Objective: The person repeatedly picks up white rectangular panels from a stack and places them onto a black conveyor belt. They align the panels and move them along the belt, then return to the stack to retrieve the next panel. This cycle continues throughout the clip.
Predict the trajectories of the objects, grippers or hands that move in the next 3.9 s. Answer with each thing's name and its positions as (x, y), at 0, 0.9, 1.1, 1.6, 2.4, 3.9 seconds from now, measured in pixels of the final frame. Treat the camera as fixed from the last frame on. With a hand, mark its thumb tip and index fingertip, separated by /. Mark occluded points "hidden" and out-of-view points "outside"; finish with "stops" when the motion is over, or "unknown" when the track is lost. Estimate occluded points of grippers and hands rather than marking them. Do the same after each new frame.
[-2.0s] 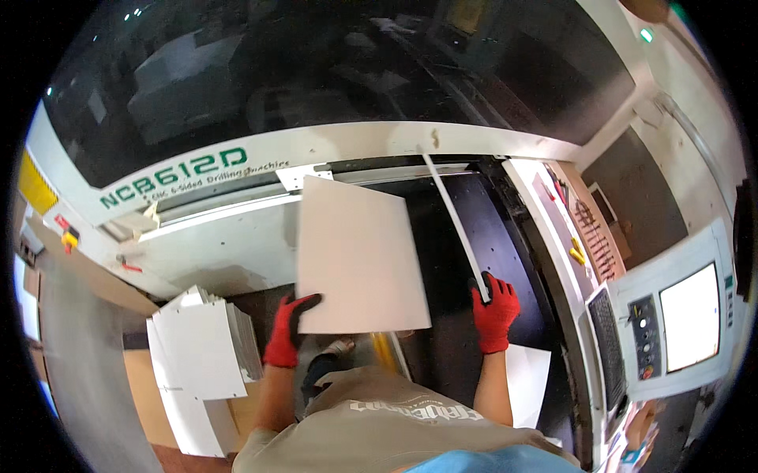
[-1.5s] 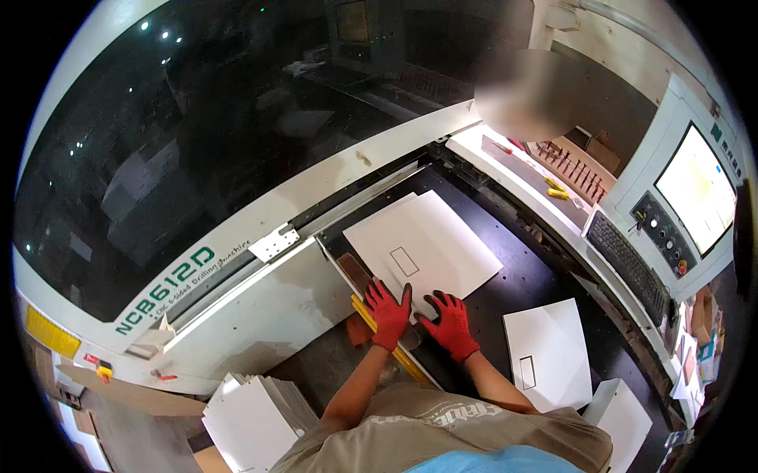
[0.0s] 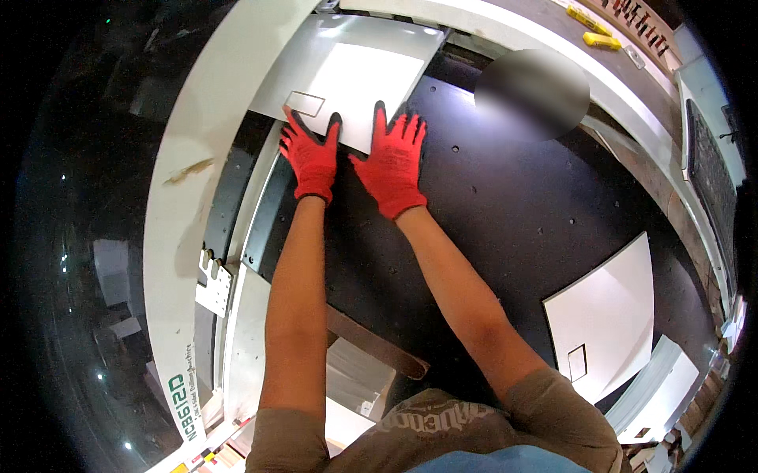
left hand: (338, 120)/(281, 108) (330, 122)/(275, 107) (338, 123)/(278, 105) (339, 121)/(273, 107) (347, 110)/(308, 117) (342, 119)/(307, 122)
right hand: (352, 154)/(385, 103) (347, 146)/(371, 101) (357, 142)/(374, 102) (357, 142)/(383, 98) (377, 133)/(424, 97) (376, 144)/(419, 105)

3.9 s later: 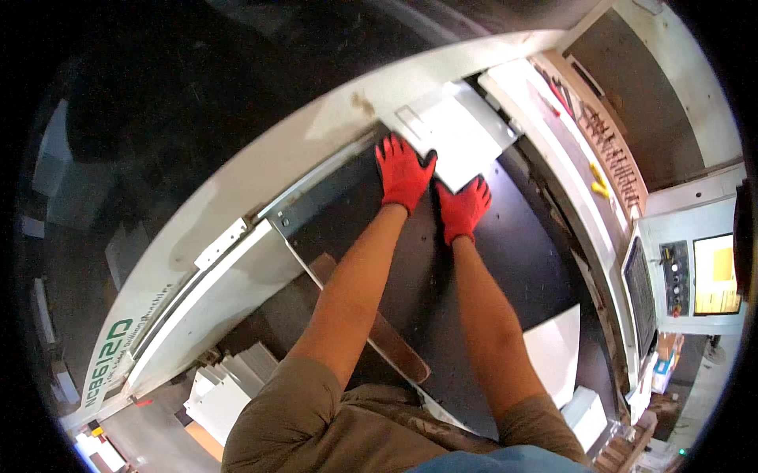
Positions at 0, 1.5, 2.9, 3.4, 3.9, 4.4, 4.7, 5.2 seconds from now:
white rectangular panel: (552, 357) (551, 381) (513, 355) (521, 368) (543, 393) (577, 438) (572, 448) (576, 438)
left hand: (435, 154)/(399, 135) (456, 272)/(464, 242) (471, 352)/(487, 328) (474, 313)/(468, 308) (517, 389)/(537, 368) (490, 371)/(507, 347) (451, 357)/(479, 339) (454, 358)/(479, 339)
right hand: (439, 185)/(483, 176) (511, 399)/(531, 394) (483, 468)/outside (474, 415)/(507, 405) (482, 418)/(516, 414) (529, 466)/(534, 464) outside (556, 458)/(555, 466)

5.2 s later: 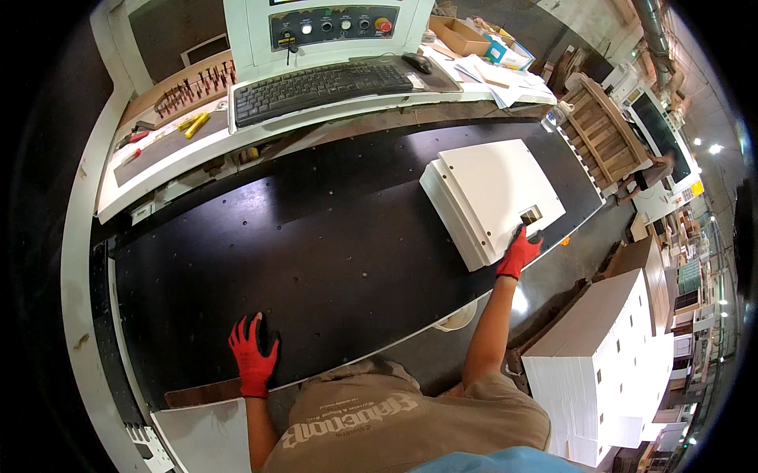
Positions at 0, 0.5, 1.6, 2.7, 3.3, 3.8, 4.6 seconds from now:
right hand: (523, 225)/(539, 227) (504, 207)/(522, 205) (483, 246)/(506, 210) (280, 330)/(274, 309) (283, 327)/(275, 308) (283, 323)/(276, 305) (297, 314)/(295, 299)

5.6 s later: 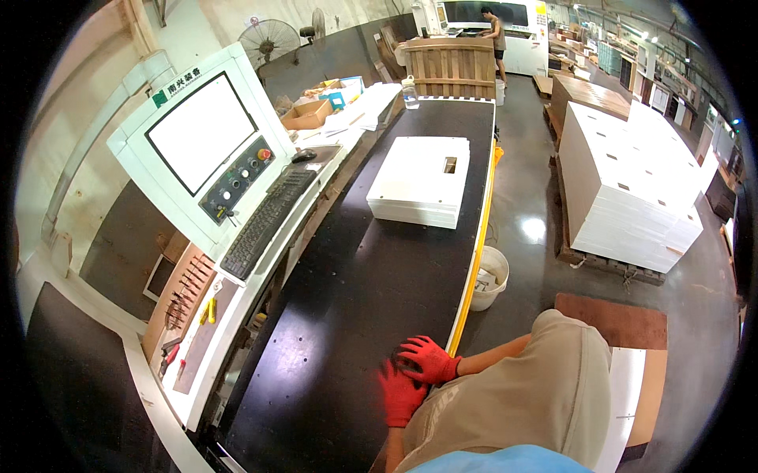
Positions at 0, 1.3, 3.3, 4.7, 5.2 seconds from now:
right hand: (406, 373)/(398, 356) (406, 371)/(399, 354) (408, 371)/(400, 354) (412, 355)/(404, 341) (413, 359)/(403, 343)

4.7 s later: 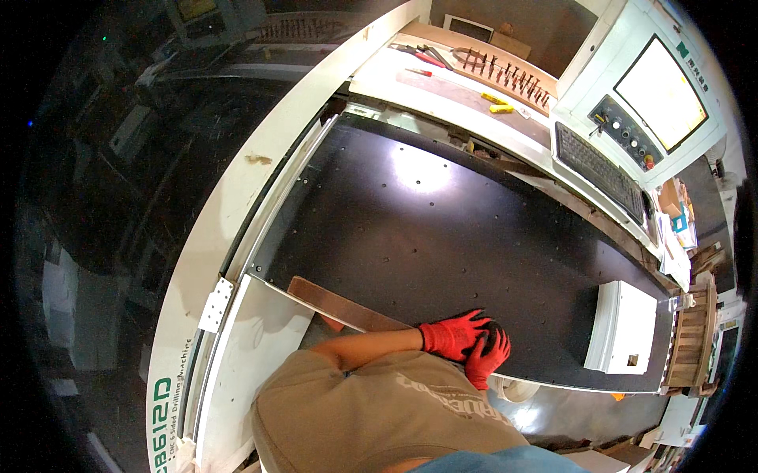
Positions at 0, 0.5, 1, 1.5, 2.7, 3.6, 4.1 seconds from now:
white rectangular panel: hidden hidden hidden hidden (398, 211) (391, 219) (386, 223)
white rectangular panel: hidden (397, 157) (407, 160) (422, 163) (553, 266) (516, 295) (516, 295)
left hand: (470, 360)/(485, 340) (457, 357)/(478, 339) (354, 171)/(331, 157) (357, 177)/(349, 162) (343, 247)/(320, 223) (315, 381)/(285, 403) (343, 451)/(333, 457)
right hand: (482, 337)/(495, 328) (477, 337)/(494, 327) (449, 247)/(477, 227) (453, 229)/(479, 195) (496, 285)/(517, 263) (453, 256)/(461, 243) (445, 263)/(447, 251)

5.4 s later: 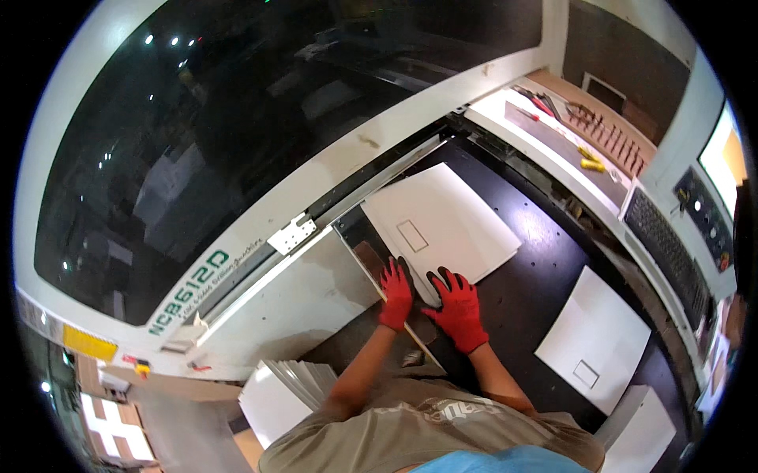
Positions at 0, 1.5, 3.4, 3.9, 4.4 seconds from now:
white rectangular panel: (443, 229) (456, 154) stops
left hand: (408, 278)/(396, 260) (433, 177)/(409, 154) (449, 167)/(419, 152) (447, 177)/(415, 157) (443, 178)/(416, 156)
right hand: (424, 310)/(432, 275) (441, 194)/(466, 174) (454, 185)/(485, 168) (447, 193)/(479, 174) (442, 193)/(474, 174)

